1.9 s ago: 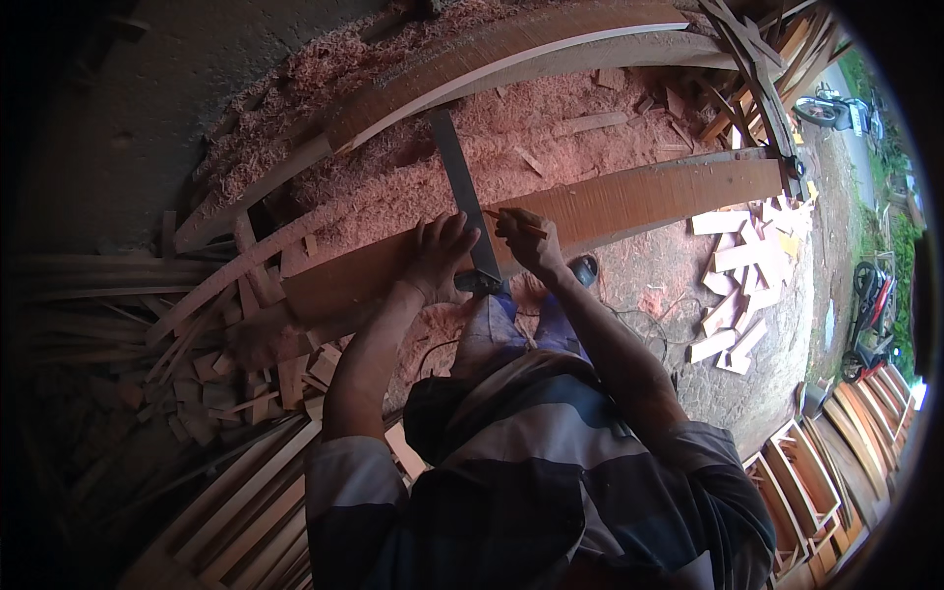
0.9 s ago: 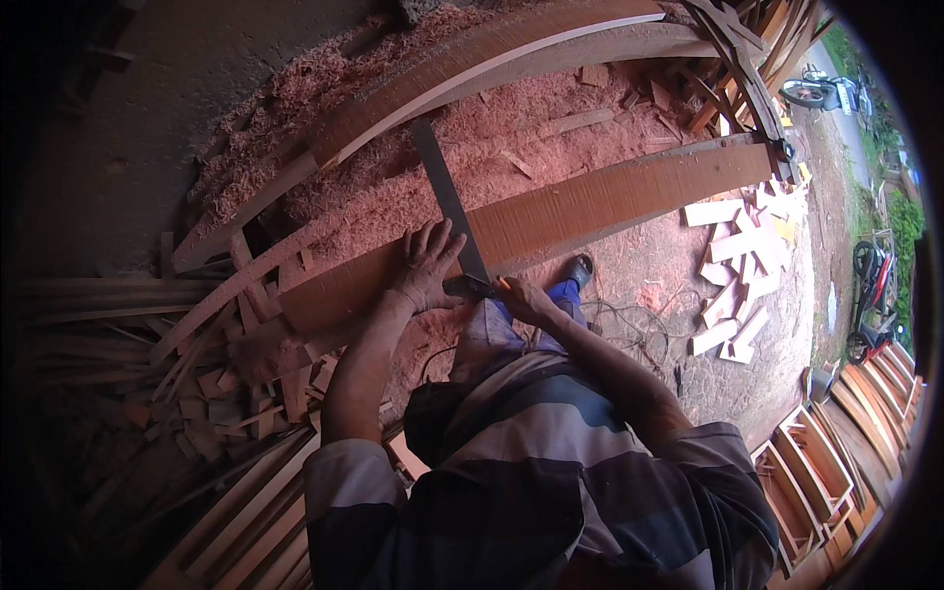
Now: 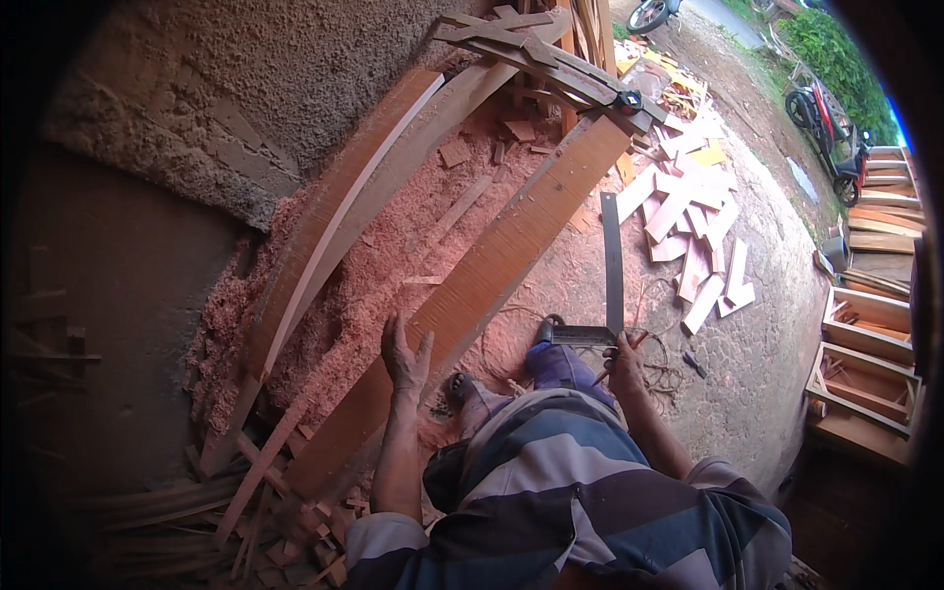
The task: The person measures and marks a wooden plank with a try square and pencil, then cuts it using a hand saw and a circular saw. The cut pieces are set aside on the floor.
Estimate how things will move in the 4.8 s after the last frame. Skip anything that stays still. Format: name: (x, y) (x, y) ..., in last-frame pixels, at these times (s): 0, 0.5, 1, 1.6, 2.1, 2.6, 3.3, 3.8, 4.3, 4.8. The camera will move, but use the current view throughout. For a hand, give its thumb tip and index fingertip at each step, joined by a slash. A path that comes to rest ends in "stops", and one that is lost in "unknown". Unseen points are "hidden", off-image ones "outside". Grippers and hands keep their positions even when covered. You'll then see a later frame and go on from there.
long orange-brown wooden plank: (460, 307) (460, 307) (460, 307) (460, 307) (460, 307) (460, 307) (460, 307) (483, 319) (474, 312) (460, 320)
metal try square: (614, 280) (670, 195) (685, 116) (642, 80) (637, 81) (643, 71) stops
orange pencil: (619, 358) (687, 261) (723, 143) (684, 115) (657, 98) hidden hidden hidden (647, 82) (647, 82)
left hand: (431, 331)/(398, 309) (485, 319)/(460, 269) (484, 327)/(452, 283) (515, 230)/(475, 210) (513, 227)/(476, 217) (524, 307)/(486, 318) (529, 338)/(495, 349) (483, 336)/(432, 304) (477, 335)/(430, 298) (480, 333)/(422, 302)
right hand: (619, 333)/(619, 330) (681, 242)/(675, 243) (710, 138)/(704, 142) (651, 100)/(646, 102) (649, 105)/(648, 112) (632, 92)/(621, 87) (623, 70)/(614, 57) (583, 222)/(541, 197) (576, 223)/(531, 208) (566, 226)/(535, 210)

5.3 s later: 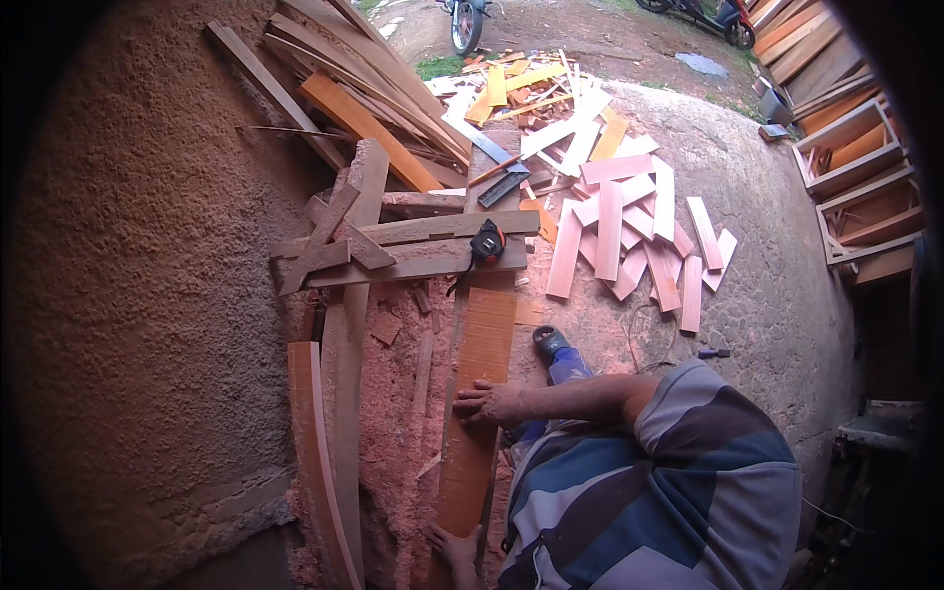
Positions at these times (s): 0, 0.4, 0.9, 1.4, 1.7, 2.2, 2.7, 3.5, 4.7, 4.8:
long orange-brown wooden plank: (470, 450) (459, 442) (449, 459) (457, 455) (465, 450) (464, 449) (459, 427) (488, 452) stops
hand saw with wooden handle: hidden hidden hidden hidden hidden (526, 196) (610, 181) (683, 249) (422, 451) (421, 465)
left hand: (482, 528)/(427, 524) (468, 515)/(441, 522) (464, 466)/(435, 477) (484, 438)/(451, 458) (492, 432)/(456, 435) (486, 439)/(460, 443) (484, 433)/(446, 441) (627, 378)/(624, 354) (512, 490)/(503, 493) (508, 501)/(498, 504)
right hand: (497, 425)/(463, 425) (502, 436)/(477, 431) (571, 348)/(565, 348) (509, 242)/(514, 254) (497, 255)/(500, 262) (541, 193)/(543, 197) (619, 174)/(625, 176) (715, 19)/outside (487, 291)/(476, 259) (482, 266)/(473, 230)

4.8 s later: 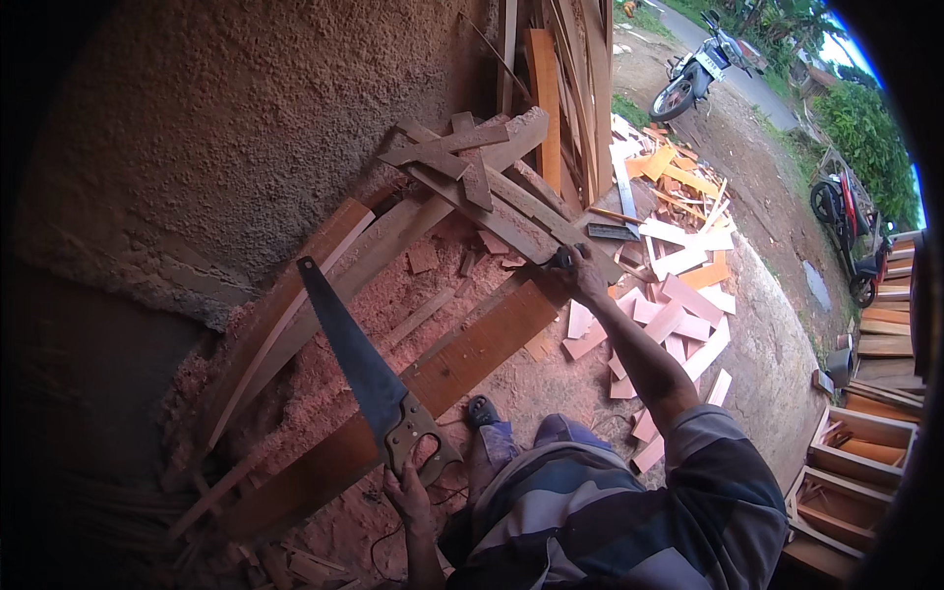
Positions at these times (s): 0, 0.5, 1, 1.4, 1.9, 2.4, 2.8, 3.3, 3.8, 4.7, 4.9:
long orange-brown wooden plank: (420, 386) (420, 386) (420, 386) (420, 386) (420, 386) (420, 386) (420, 386) (420, 386) (420, 386) (415, 412) (424, 388)
hand saw with wooden handle: (369, 376) (358, 381) (364, 378) (353, 395) (331, 436) (332, 376) (365, 345) (415, 294) (547, 183) (602, 204) (631, 201)
black and orange tape measure: (566, 258) (564, 262) (581, 223) (434, 228) (371, 247) (559, 199) (661, 197) (647, 188) stops
left hand: (409, 464)/(398, 460) (402, 452)/(401, 449) (416, 450)/(416, 449) (415, 464)/(415, 459) (401, 496)/(398, 493) (381, 448)/(374, 448) (428, 441)/(399, 420) (460, 375)/(452, 372) (561, 285)/(549, 281) (377, 468)/(355, 414) (378, 454)/(352, 398)
right hand: (550, 273)/(566, 243) (559, 285)/(560, 250) (575, 243)/(583, 209) (439, 252)/(433, 214) (378, 267)/(372, 236) (549, 218)/(567, 188) (645, 194)/(673, 205) (643, 181)/(657, 179) (581, 256)/(571, 249) (611, 299)/(607, 291) (629, 299)/(625, 288)

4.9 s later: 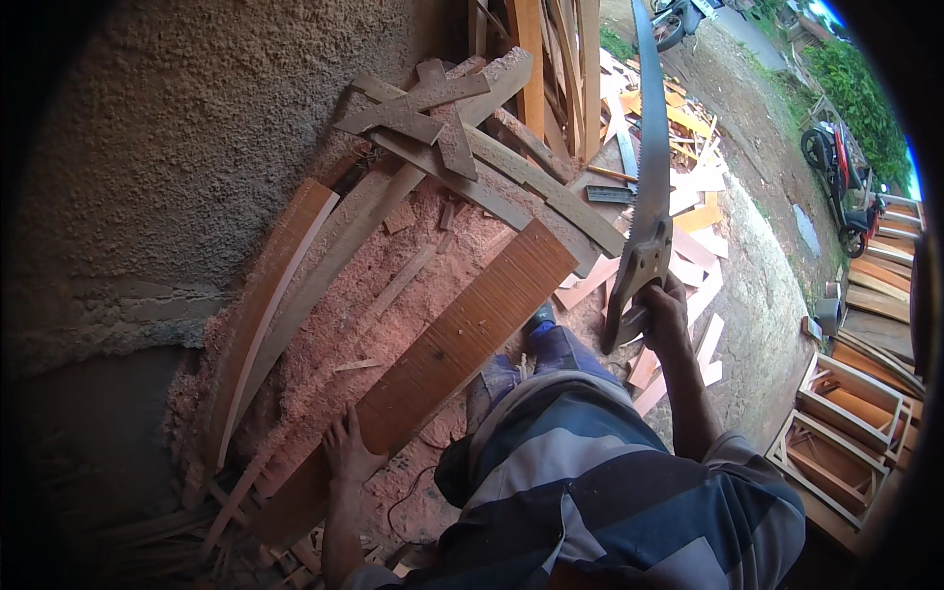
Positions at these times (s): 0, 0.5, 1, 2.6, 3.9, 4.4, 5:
long orange-brown wooden plank: (420, 379) (471, 276) (465, 283) (455, 303) (446, 303) (448, 298) (456, 282)
metal try square: (624, 165) (624, 165) (624, 165) (624, 165) (625, 148) (631, 163) (513, 227)
orange pencil: (612, 174) (612, 174) (612, 174) (612, 174) (612, 174) (582, 207) (538, 254)
hand saw with wooden handle: (652, 184) (685, 182) (652, 149) (413, 144) (401, 168) stops
left hand: (385, 452)/(348, 403) (500, 302)/(466, 238) (477, 270)/(454, 233) (448, 281)/(443, 297) (437, 286)/(432, 301) (436, 282)/(430, 296) (523, 304)/(480, 253)
right hand: (641, 289)/(636, 276) (665, 282)/(662, 277) (672, 251)/(668, 248) (506, 171)/(474, 160) (614, 173)/(613, 161) (628, 190)/(630, 199) (536, 269)/(534, 273)

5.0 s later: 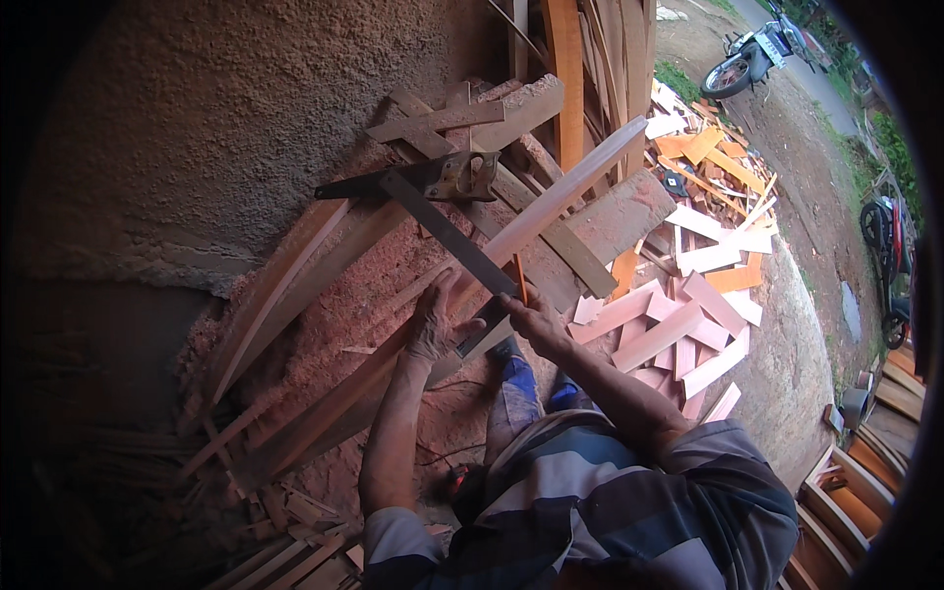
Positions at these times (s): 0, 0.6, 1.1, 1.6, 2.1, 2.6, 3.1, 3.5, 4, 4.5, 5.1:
long orange-brown wooden plank: (447, 292) (452, 292) (454, 292) (454, 290) (455, 279) (456, 283) (456, 286) (393, 352) (345, 394) stops
metal try square: (460, 248) (446, 231) (447, 227) (447, 225) (445, 233) (436, 233) (436, 241) (430, 302) (271, 422) (276, 404) (275, 400)
orange pencil: (521, 280) (507, 264) (507, 263) (506, 263) (536, 247) (531, 255) (523, 271) (529, 313) (372, 405) (378, 394) (379, 400)
left hand: (484, 324)/(455, 268) (481, 311)/(477, 269) (480, 311)/(477, 269) (478, 313)/(477, 269) (482, 310)/(482, 266) (477, 308)/(483, 268) (485, 308)/(484, 265) (398, 331)/(378, 302) (356, 439)/(329, 397) (353, 424)/(343, 396) (355, 425)/(344, 396)
right hand: (506, 294)/(506, 297) (483, 278)/(485, 288) (482, 279)/(486, 290) (483, 276)/(483, 289) (511, 240)/(507, 244) (500, 247)/(496, 248) (508, 263)/(514, 261) (499, 304)/(492, 308) (355, 420)/(352, 418) (358, 402)/(362, 401) (359, 403)/(358, 404)

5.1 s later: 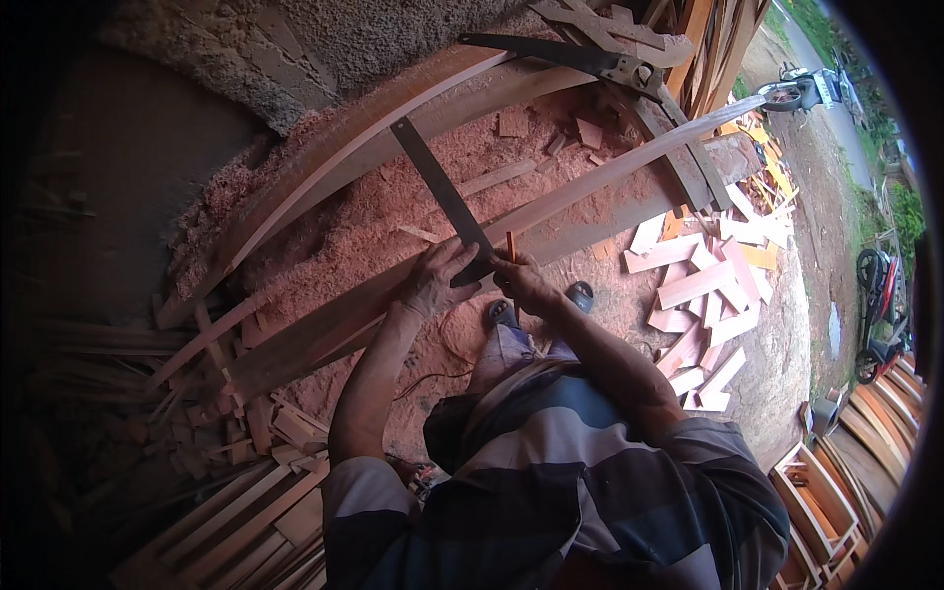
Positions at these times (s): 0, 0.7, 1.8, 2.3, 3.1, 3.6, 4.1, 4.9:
long orange-brown wooden plank: (478, 243) (481, 239) (512, 224) (574, 183) (605, 167) (590, 180) (525, 224) (368, 304)
metal try square: (451, 202) (453, 201) (461, 205) (767, 216) (734, 160) (774, 172) (570, 28) (299, 358)
orange pencil: (512, 258) (537, 250) (513, 254) (759, 259) (732, 197) (777, 222) (670, 75) (395, 285)
left hand: (475, 287)/(476, 245) (480, 290)/(476, 244) (473, 282)/(460, 233) (549, 225)/(525, 178) (591, 192)/(575, 163) (601, 190)/(583, 166) (572, 173)/(551, 147) (296, 377)/(296, 372)
right hand: (490, 257)/(482, 262) (538, 219)/(524, 240) (499, 247)/(491, 251) (754, 241)/(755, 235) (729, 182)/(726, 186) (766, 210)/(765, 210) (648, 86)/(646, 91) (355, 300)/(361, 297)

